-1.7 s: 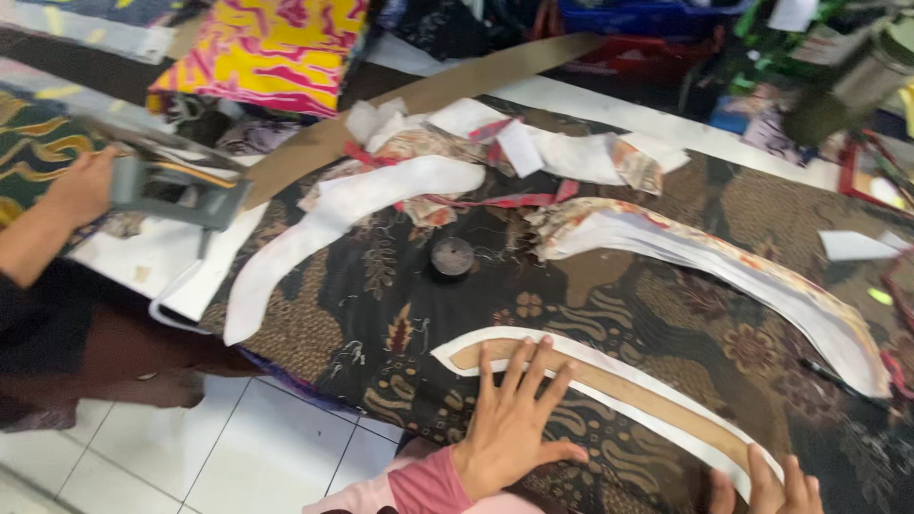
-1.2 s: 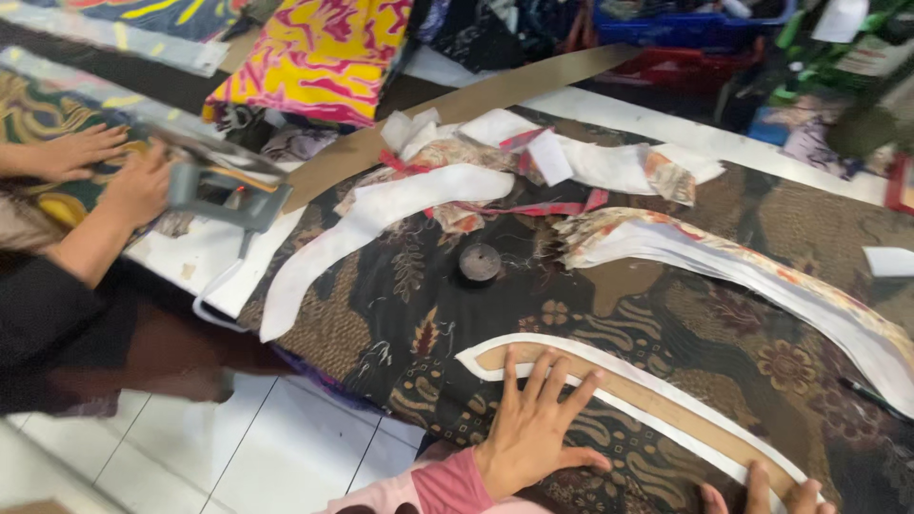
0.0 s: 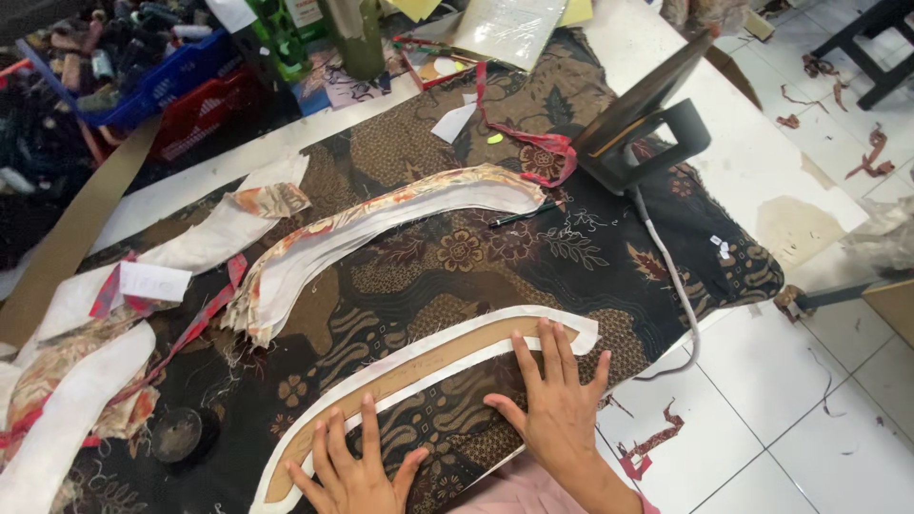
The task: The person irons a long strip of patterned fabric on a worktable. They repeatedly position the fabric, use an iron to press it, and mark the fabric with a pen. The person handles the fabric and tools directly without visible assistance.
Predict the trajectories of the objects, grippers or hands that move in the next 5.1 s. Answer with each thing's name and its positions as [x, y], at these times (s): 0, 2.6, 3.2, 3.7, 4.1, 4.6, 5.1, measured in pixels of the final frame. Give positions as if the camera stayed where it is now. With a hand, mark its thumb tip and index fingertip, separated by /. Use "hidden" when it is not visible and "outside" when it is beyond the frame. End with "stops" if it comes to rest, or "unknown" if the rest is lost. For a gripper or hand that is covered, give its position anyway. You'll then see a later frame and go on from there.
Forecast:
left hand: [425, 452]/[370, 403] [269, 436]/[228, 409] [221, 475]/[180, 434] [335, 433]/[303, 388] [489, 349]/[497, 326] [534, 315]/[541, 303] [551, 318]/[554, 316]
right hand: [484, 399]/[518, 335] [514, 375]/[524, 324] [486, 396]/[508, 339] [491, 395]/[516, 332] [518, 391]/[538, 337] [580, 336]/[580, 319] [584, 333]/[587, 322]

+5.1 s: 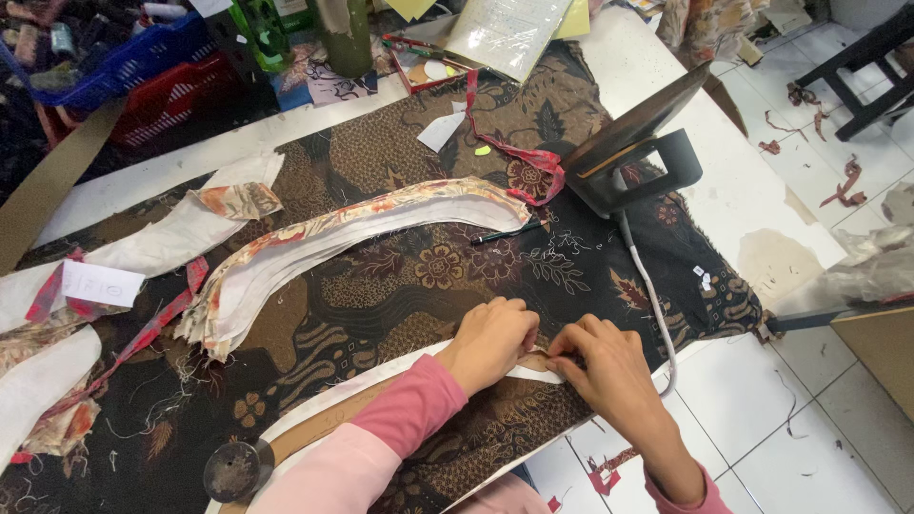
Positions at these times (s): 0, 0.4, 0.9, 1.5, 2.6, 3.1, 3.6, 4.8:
grey and silver clothes iron: [628, 154] [628, 154] [628, 154] [628, 154] [590, 365] [580, 362] [561, 351] [518, 340]
curved fabric strip with cardboard template: [388, 380] [384, 375] [382, 377] [384, 379] [370, 395] [374, 392] [367, 393] [354, 405]
left hand: [521, 345]/[524, 343] [528, 346]/[538, 340] [527, 360]/[526, 358] [520, 365]/[528, 362] [497, 353]/[496, 326] [491, 353]/[496, 349] [470, 355]/[466, 345] [429, 373]/[431, 366]
right hand: [552, 364]/[556, 353] [552, 364]/[552, 356] [560, 379]/[558, 363] [628, 193]/[654, 172] [575, 375]/[595, 351] [567, 371]/[595, 351] [553, 360]/[566, 330] [515, 354]/[521, 321]

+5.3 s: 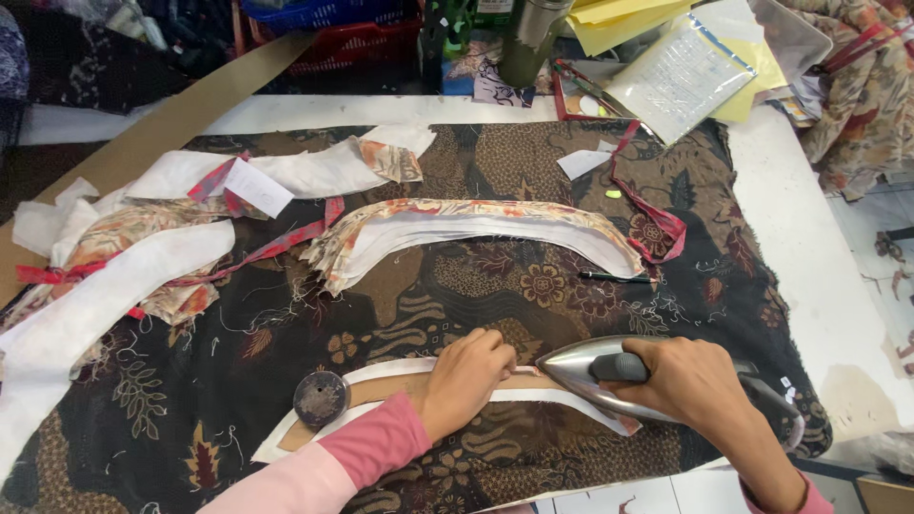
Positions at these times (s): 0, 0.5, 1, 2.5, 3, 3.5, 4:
grey and silver clothes iron: [607, 376] [581, 368] [579, 367] [506, 358] [478, 358] [440, 356] [433, 352]
curved fabric strip with cardboard template: [443, 378] [447, 379] [463, 384] [432, 389] [410, 389] [393, 399] [377, 396]
left hand: [506, 371]/[505, 366] [486, 377]/[490, 352] [455, 376]/[459, 374] [395, 385]/[394, 380] [363, 387]/[360, 382] [350, 392]/[350, 383] [318, 401]/[313, 396]
right hand: [605, 391]/[618, 363] [580, 387]/[588, 350] [572, 384]/[587, 355] [500, 377]/[511, 341] [471, 380]/[492, 346] [429, 380]/[445, 341] [427, 376]/[440, 331]

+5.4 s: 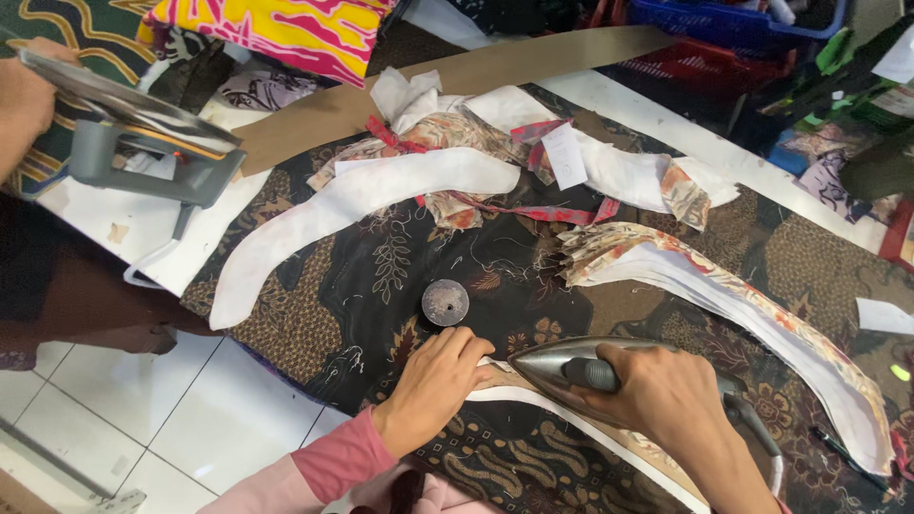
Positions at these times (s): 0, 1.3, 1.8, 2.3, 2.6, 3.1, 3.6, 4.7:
grey and silver clothes iron: [583, 371] [546, 357] [538, 355] [526, 355] [521, 356] [494, 375] [711, 462] outside
curved fabric strip with cardboard template: [557, 405] [568, 405] [571, 407] [571, 407] [614, 438] stops
left hand: [490, 373]/[487, 351] [455, 392]/[463, 381] [459, 385]/[453, 380] [444, 407]/[455, 381] [438, 390]/[425, 379] [448, 308]/[456, 285] [581, 267]/[595, 250] outside
right hand: [575, 395]/[592, 363] [540, 386]/[565, 347] [534, 384]/[558, 345] [525, 380]/[546, 350] [520, 385]/[542, 354] [489, 397]/[511, 371] [700, 496]/[725, 452] outside

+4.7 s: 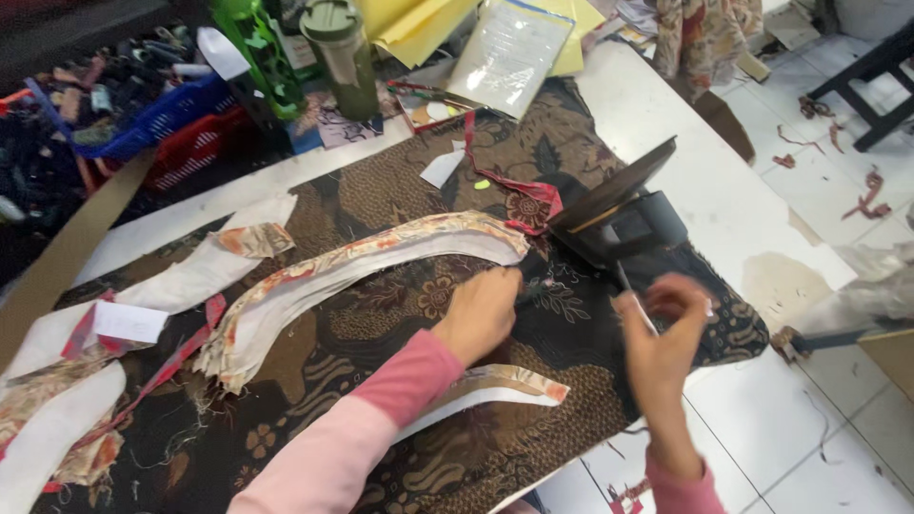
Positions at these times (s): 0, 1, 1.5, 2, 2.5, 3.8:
left hand: [506, 303]/[514, 286] [522, 397]/[530, 390] [532, 387]/[535, 388] [531, 387]/[536, 388] stops
right hand: [621, 295]/[659, 276] [556, 405]/[565, 398] [556, 408]/[563, 402] [556, 402]/[565, 398] [556, 401]/[565, 397] [538, 409]/[544, 403]

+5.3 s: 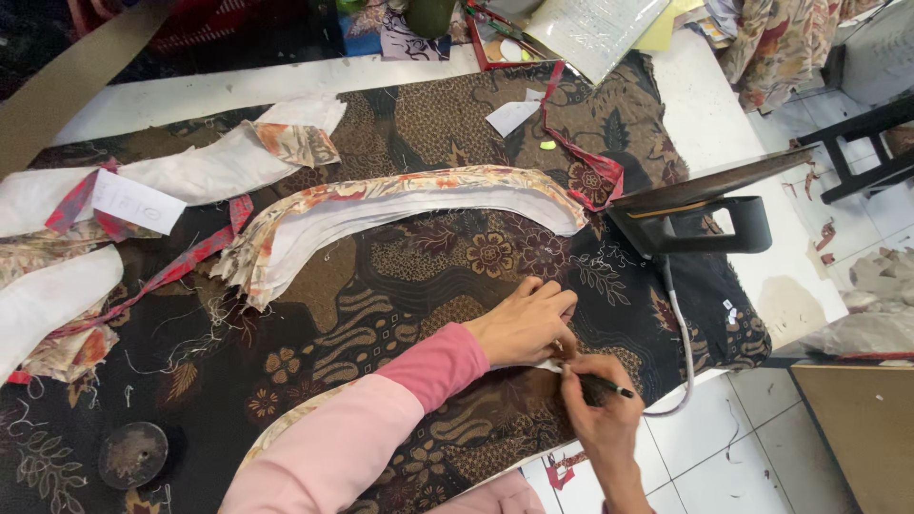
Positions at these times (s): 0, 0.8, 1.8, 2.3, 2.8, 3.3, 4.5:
black pen: [601, 381] [600, 378] [556, 368] [566, 367] [519, 376] [524, 366] [447, 386]
left hand: [557, 359]/[566, 359] [556, 360]/[566, 358] [509, 359]/[516, 353] [505, 357]/[504, 356] [460, 368]/[466, 365] [462, 363]/[466, 359] [393, 386]/[399, 377]
right hand: [567, 370]/[575, 366] [566, 368]/[575, 363] [530, 363]/[539, 359] [533, 360]/[544, 357] [493, 370]/[500, 364] [494, 364]/[501, 360] [420, 385]/[424, 376]

